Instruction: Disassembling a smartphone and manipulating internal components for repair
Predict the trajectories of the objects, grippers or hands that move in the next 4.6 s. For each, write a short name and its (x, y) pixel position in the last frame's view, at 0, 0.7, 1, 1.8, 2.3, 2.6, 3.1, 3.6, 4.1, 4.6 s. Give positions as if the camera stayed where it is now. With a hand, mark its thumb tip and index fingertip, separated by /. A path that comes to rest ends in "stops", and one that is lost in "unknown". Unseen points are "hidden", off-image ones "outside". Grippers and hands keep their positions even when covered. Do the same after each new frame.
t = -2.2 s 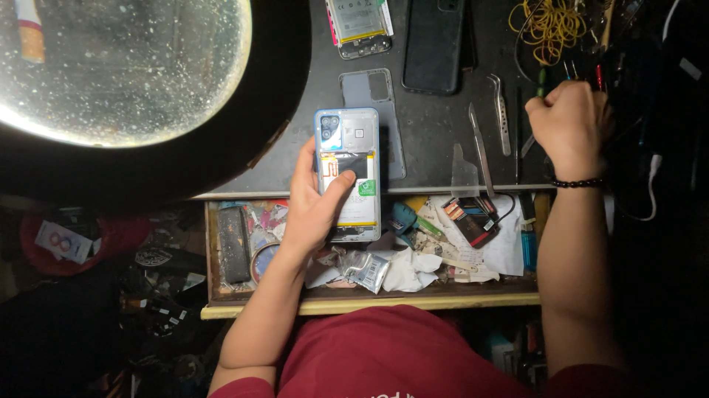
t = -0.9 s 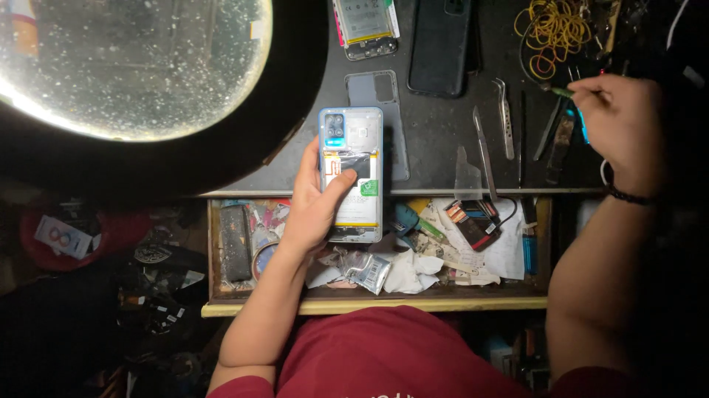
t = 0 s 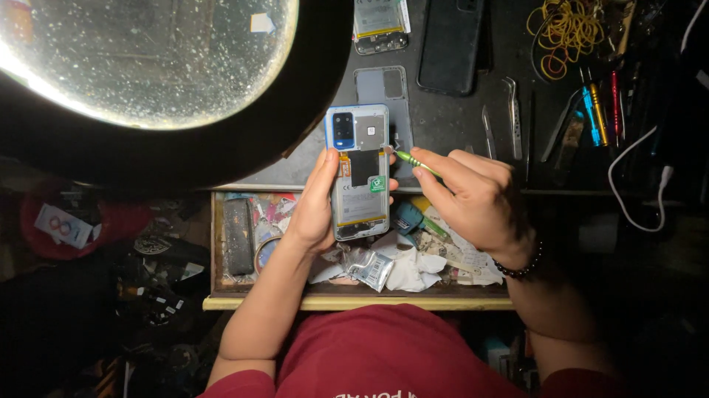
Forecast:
green precision screwdriver: (428, 169) (431, 172) (414, 165) (400, 150) (393, 150) (398, 152) (399, 152) (421, 141) (431, 138) (438, 133)
left hand: (334, 153)/(358, 132) (335, 156)/(361, 135) (343, 157)/(369, 142) (325, 145)/(382, 149) (324, 147)/(382, 151) (327, 147)/(384, 155) (328, 146)/(384, 151) (317, 143)/(373, 141) (318, 141)/(375, 145) (320, 141)/(377, 146)
right hand: (421, 165)/(409, 156) (421, 167)/(415, 161) (426, 170)/(435, 175) (414, 153)/(424, 157) (425, 146)/(419, 152) (406, 160)/(424, 152) (423, 147)/(424, 153) (427, 145)/(436, 139) (401, 144)/(407, 141) (397, 141)/(400, 143)

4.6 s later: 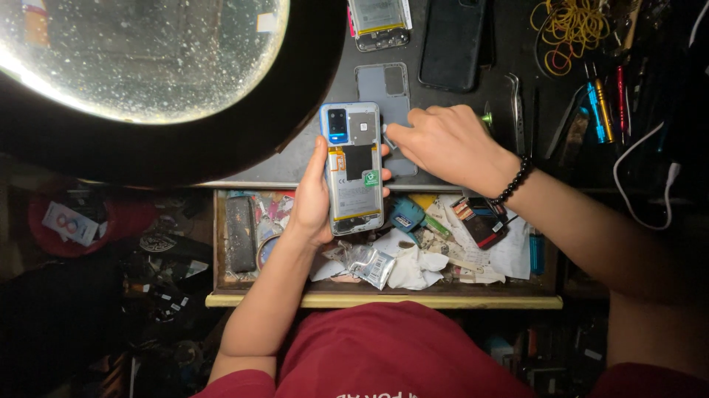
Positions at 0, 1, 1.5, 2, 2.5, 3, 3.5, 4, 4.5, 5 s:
blue smartphone with exposed battery: (353, 169) (360, 171) (362, 173) (367, 177) (367, 177) (366, 177) (365, 176) (364, 175) (357, 171) (355, 171)
green precision screwdriver: (441, 129) (394, 151) (390, 155) (390, 158) (382, 155) (383, 153) (381, 151) (392, 148) (413, 135) (439, 126)
left hand: (321, 137)/(379, 142) (326, 141)/(385, 153) (330, 144)/(387, 160) (335, 148)/(387, 162) (332, 146)/(385, 164) (333, 146)/(390, 165) (332, 146)/(387, 162) (331, 144)/(388, 150) (323, 139)/(379, 142) (320, 138)/(375, 139)
right hand: (399, 137)/(403, 139) (400, 152)/(403, 145) (398, 162)/(403, 153) (392, 161)/(424, 171) (401, 161)/(407, 166) (403, 163)/(410, 158) (393, 167)/(406, 153) (411, 146)/(423, 151) (414, 140)/(423, 138) (399, 138)/(405, 136)

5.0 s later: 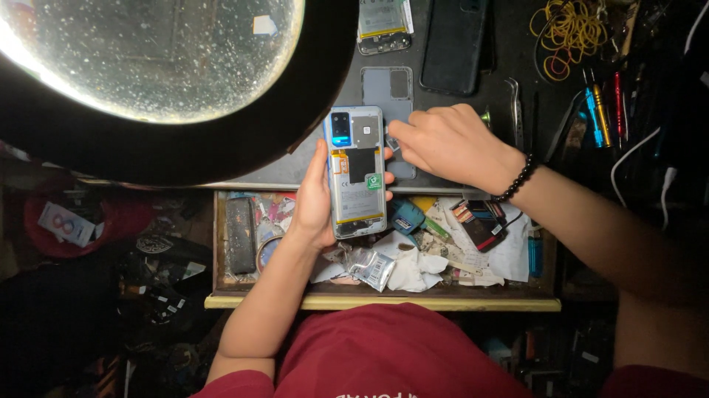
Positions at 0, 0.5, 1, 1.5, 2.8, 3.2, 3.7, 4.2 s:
blue smartphone with exposed battery: (358, 172) (358, 172) (361, 172) (363, 176) (370, 183) stops
green precision screwdriver: (441, 128) (444, 126) (412, 143) (372, 163) (373, 166) (369, 163) (363, 159) (363, 160)
left hand: (324, 139)/(378, 141) (324, 139)/(378, 142) (326, 142)/(381, 145) (333, 144)/(384, 155) (344, 156)/(389, 168) (344, 155)/(386, 176) (340, 152)/(386, 165) (340, 154)/(384, 170)
right hand: (402, 140)/(408, 139) (404, 137)/(407, 139) (411, 128)/(396, 112) (379, 167)/(370, 151) (398, 180)/(403, 180) (412, 167)/(400, 178) (384, 160)/(393, 170) (379, 157)/(390, 166)

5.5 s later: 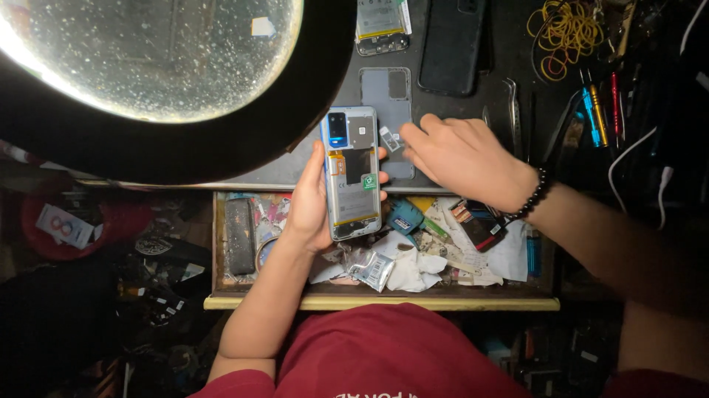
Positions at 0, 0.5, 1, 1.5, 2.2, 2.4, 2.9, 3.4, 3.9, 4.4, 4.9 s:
blue smartphone with exposed battery: (353, 174) (354, 173) (356, 174) (364, 179) (372, 187) (372, 186) (372, 188) (366, 191) (367, 191) (367, 191) (363, 186)
green precision screwdriver: (407, 136) (440, 127) (411, 120) (395, 137) (400, 143) (397, 143) (396, 142) (386, 144) (387, 144) (396, 143) (423, 126)
left hand: (320, 143)/(374, 145) (322, 143)/(376, 145) (323, 143)/(378, 146) (332, 147)/(386, 149) (346, 156)/(398, 172) (345, 155)/(397, 167) (347, 156)/(398, 162) (337, 153)/(380, 142) (336, 153)/(391, 164) (337, 150)/(390, 150) (330, 143)/(388, 147)
right hand: (415, 150)/(419, 146) (402, 142)/(396, 138) (419, 132)/(407, 117) (404, 145)/(392, 128) (406, 145)/(432, 153) (400, 157)/(424, 148) (415, 152)/(425, 152) (410, 145)/(414, 151) (397, 149)/(413, 145) (404, 142)/(422, 143) (421, 132)/(422, 119)

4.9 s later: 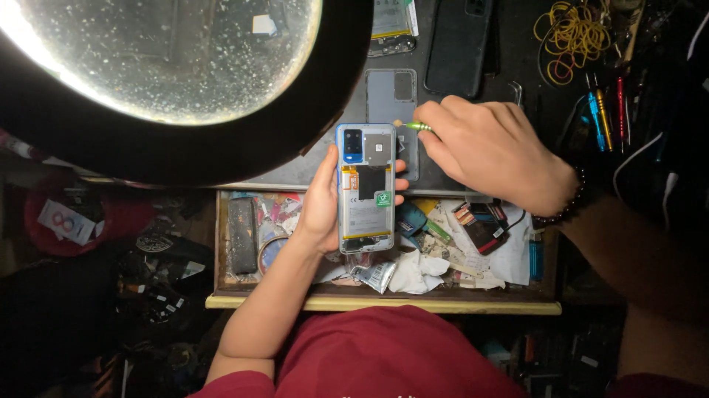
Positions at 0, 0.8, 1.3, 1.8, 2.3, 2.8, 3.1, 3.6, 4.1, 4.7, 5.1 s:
green precision screwdriver: (428, 128) (408, 140) (400, 140) (402, 138) (397, 137) (399, 133) (400, 134) (413, 142) (443, 130) (427, 132) (414, 133)
left hand: (334, 145)/(392, 149) (336, 147)/(393, 151) (341, 150)/(398, 162) (339, 150)/(395, 157) (335, 149)/(391, 154) (334, 148)/(388, 150) stops
right hand: (425, 134)/(427, 122) (414, 141)/(433, 144) (420, 148)/(424, 146) (409, 137)/(426, 142) (418, 127)/(425, 140) (422, 130)/(427, 139) (426, 131)/(432, 141) (420, 143)/(428, 143) (407, 144)/(412, 146) (420, 132)/(405, 118) (418, 143)/(420, 128)

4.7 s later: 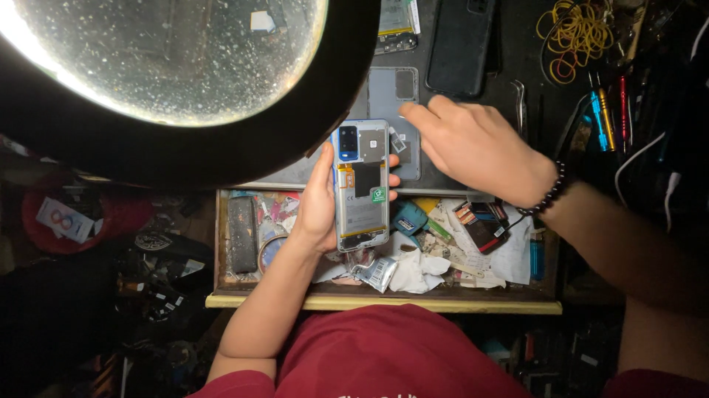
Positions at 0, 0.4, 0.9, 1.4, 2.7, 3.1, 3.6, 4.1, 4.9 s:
green precision screwdriver: (429, 132) (417, 133) (411, 134) (410, 137) (406, 135) (404, 138) (403, 139) (419, 135) (390, 137)
right hand: (423, 132)/(408, 117) (421, 143)/(423, 128) (425, 133)/(439, 142) (417, 139)/(439, 145) (430, 136)/(432, 140) (426, 136)/(430, 136) (437, 134)/(434, 142) (436, 127)/(446, 137) (394, 141)/(403, 135)

